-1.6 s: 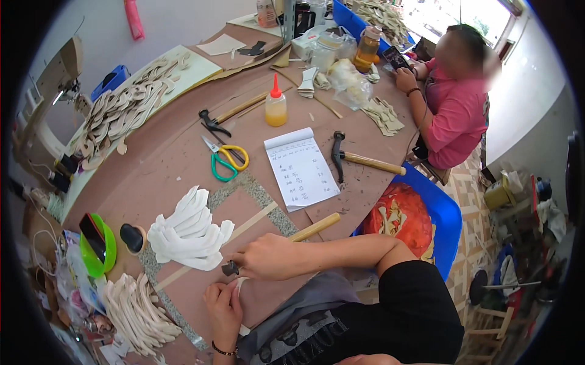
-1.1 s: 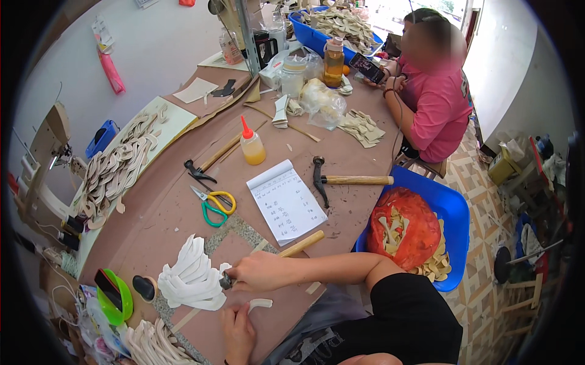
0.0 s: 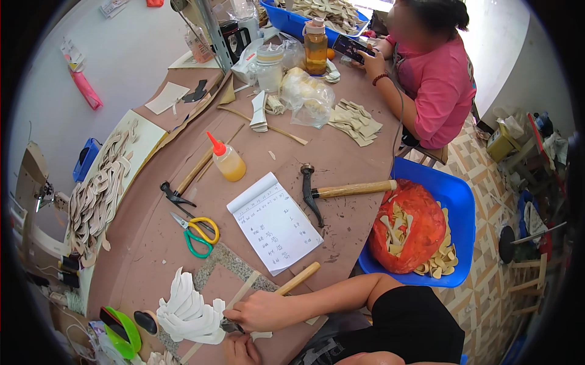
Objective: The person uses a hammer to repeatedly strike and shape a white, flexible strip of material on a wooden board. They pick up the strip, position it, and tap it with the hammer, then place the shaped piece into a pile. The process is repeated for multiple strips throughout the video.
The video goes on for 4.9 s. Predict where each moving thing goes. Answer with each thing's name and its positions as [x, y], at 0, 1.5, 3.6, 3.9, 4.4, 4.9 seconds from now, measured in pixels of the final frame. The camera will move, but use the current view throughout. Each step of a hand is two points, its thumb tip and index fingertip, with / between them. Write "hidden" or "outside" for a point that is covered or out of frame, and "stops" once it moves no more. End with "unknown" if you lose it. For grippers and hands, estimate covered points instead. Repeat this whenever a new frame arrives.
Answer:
wooden-handled cobbler's hammer: [256, 306] [290, 306] [289, 317] [290, 325] [277, 323] [269, 329]
curved white strip: [255, 336] [267, 331] [264, 336] [269, 332] [266, 336] [263, 340]
left hand: [248, 341]/[246, 332] [264, 339]/[262, 333] [264, 344]/[263, 336] [267, 351]/[265, 336] [268, 354]/[262, 341] [268, 358]/[260, 345]
right hand: [242, 324]/[233, 313] [270, 332]/[267, 313] [276, 334]/[261, 323] [284, 335]/[259, 324] [272, 340]/[252, 326] [267, 345]/[249, 332]

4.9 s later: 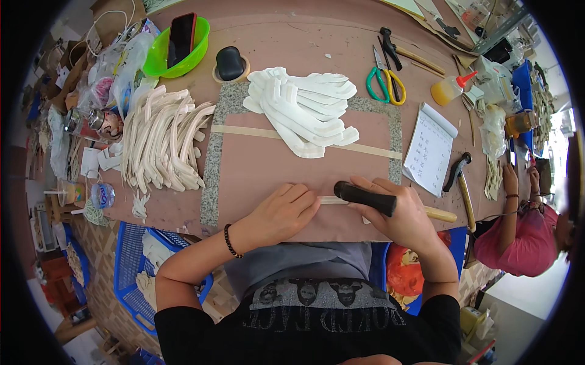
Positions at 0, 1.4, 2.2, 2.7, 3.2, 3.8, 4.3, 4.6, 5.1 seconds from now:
wooden-handled cobbler's hammer: [379, 202] [356, 196] [346, 196] [346, 198] [345, 198] [345, 202] [356, 197] [357, 201] [352, 202]
curved white strip: [326, 200] [314, 202] [305, 204] [308, 204] [306, 204] [304, 205] [312, 205] [314, 204] [308, 205]
left hand: [300, 217]/[318, 201] [299, 213]/[304, 205] [297, 210]/[298, 201] [296, 217]/[302, 205] [299, 215]/[299, 207] [300, 219]/[301, 210] [303, 210]/[306, 202] [300, 218]/[306, 206] [296, 221]/[301, 210]
right hand: [351, 210]/[351, 183] [330, 204]/[330, 176] [320, 207]/[323, 181] [319, 209]/[323, 181] [321, 211]/[322, 180] [319, 213]/[317, 184] [330, 208]/[335, 184] [329, 211]/[331, 185] [330, 207]/[321, 173]

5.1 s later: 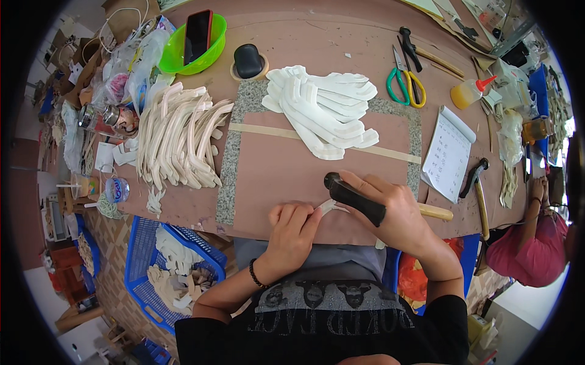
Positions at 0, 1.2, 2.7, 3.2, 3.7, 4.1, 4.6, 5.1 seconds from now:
wooden-handled cobbler's hammer: [369, 206] [358, 216] [365, 173] [349, 195] [346, 192] [345, 197] [372, 168] [385, 154]
curved white strip: [326, 207] [315, 216] [199, 136] stops
curved white strip: hidden hidden hidden hidden hidden [310, 111] [322, 116] [276, 175]
left hand: [313, 222]/[318, 212] [320, 240]/[319, 224] [229, 157]/[222, 149] [330, 133]/[331, 120] [328, 128]/[325, 121] [333, 128]/[332, 120] [343, 129]/[339, 123] [311, 177]/[315, 170]
right hand: [348, 210]/[340, 175] [340, 222]/[321, 192] [339, 178]/[343, 154] [321, 200]/[323, 183] [320, 199]/[322, 185] [325, 201]/[326, 189] [343, 177]/[347, 151] [353, 172]/[357, 148]

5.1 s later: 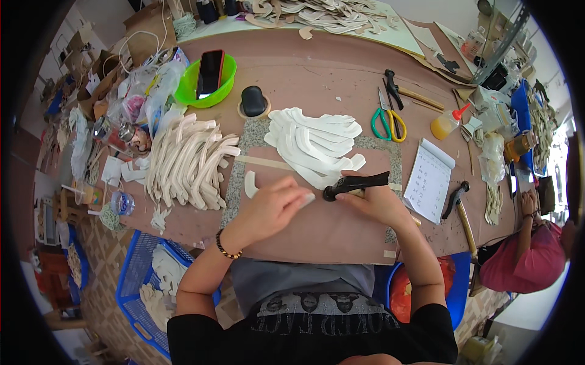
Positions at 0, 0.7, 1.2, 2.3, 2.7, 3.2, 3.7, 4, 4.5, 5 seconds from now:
wooden-handled cobbler's hammer: [368, 183] [378, 220] [374, 220] [390, 219] [392, 213] [390, 216] [384, 215] [375, 229] [369, 223] [374, 240]
curved white strip: [274, 201] [297, 221] [298, 222] [319, 230] [332, 226] [336, 223] [332, 225] [330, 226] [325, 229] [336, 229]
left hand: [304, 203]/[308, 197] [330, 234]/[332, 221] [325, 239]/[328, 224] [332, 232]/[336, 222] [343, 230]/[346, 215] [332, 240]/[336, 221] [323, 245]/[326, 228] [320, 249]/[322, 232] [309, 251]/[313, 237] [319, 245]/[321, 238]
right hand: [341, 200]/[344, 180] [357, 227]/[356, 205] [353, 223]/[351, 199] [364, 223]/[366, 196] [373, 216]/[376, 190] [363, 223]/[365, 195] [358, 224]/[357, 197] [352, 233]/[351, 204] [350, 233]/[346, 203] [354, 242]/[349, 215]

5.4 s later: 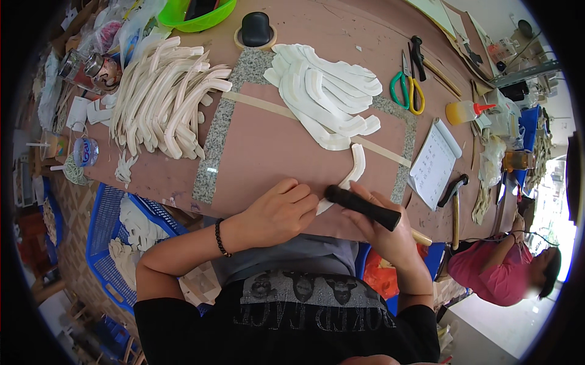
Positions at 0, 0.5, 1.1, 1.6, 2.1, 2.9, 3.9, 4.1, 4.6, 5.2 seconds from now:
wooden-handled cobbler's hammer: [375, 212] [359, 233] [361, 223] [362, 213] [346, 216] [381, 210] [386, 205] [387, 206] [379, 199] [376, 191]
curved white strip: [336, 193] [338, 195] [335, 195] [325, 206] [327, 203] [301, 198] [290, 192] [288, 193] stops
left hand: [303, 218]/[311, 206] [295, 214]/[305, 204] [285, 209]/[293, 200] [284, 207]/[291, 197] [295, 225]/[299, 211] [316, 184]/[325, 172] [316, 187]/[330, 182] [314, 188]/[328, 181] [311, 188]/[323, 179] [311, 188]/[317, 181]
right hand: [350, 218]/[353, 185] [345, 232]/[345, 192] [338, 225]/[337, 189] [329, 219]/[328, 184] [321, 220]/[318, 182] [356, 215]/[360, 188] [366, 206]/[372, 172] [371, 209]/[371, 170] [359, 201]/[364, 165] [357, 194]/[357, 161]

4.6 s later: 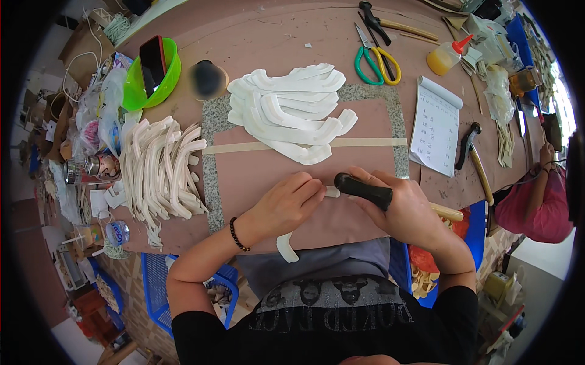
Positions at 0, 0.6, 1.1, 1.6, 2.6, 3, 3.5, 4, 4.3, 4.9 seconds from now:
wooden-handled cobbler's hammer: [377, 195] [370, 189] [360, 189] [355, 188] [348, 191] [344, 191] [356, 192] [388, 191] [382, 193] [369, 189]
curved white strip: [291, 217] [291, 216] [290, 216] [294, 218] [303, 211] [307, 209] [298, 208] [334, 192] [331, 194] [318, 199]
left hand: [313, 202]/[321, 191] [314, 201]/[316, 194] [312, 202]/[312, 194] [309, 204]/[309, 193] [304, 201]/[305, 190] [304, 206]/[307, 195] [300, 204]/[302, 196] [318, 209]/[330, 193] [316, 218]/[325, 194] [304, 226]/[311, 201]
right hand: [357, 204]/[350, 167] [352, 198]/[340, 166] [345, 197]/[337, 167] [341, 198]/[332, 168] [335, 198]/[324, 167] [332, 200]/[320, 169] [326, 198]/[328, 175] [361, 198]/[359, 166] [356, 199]/[353, 168] [348, 203]/[340, 174]

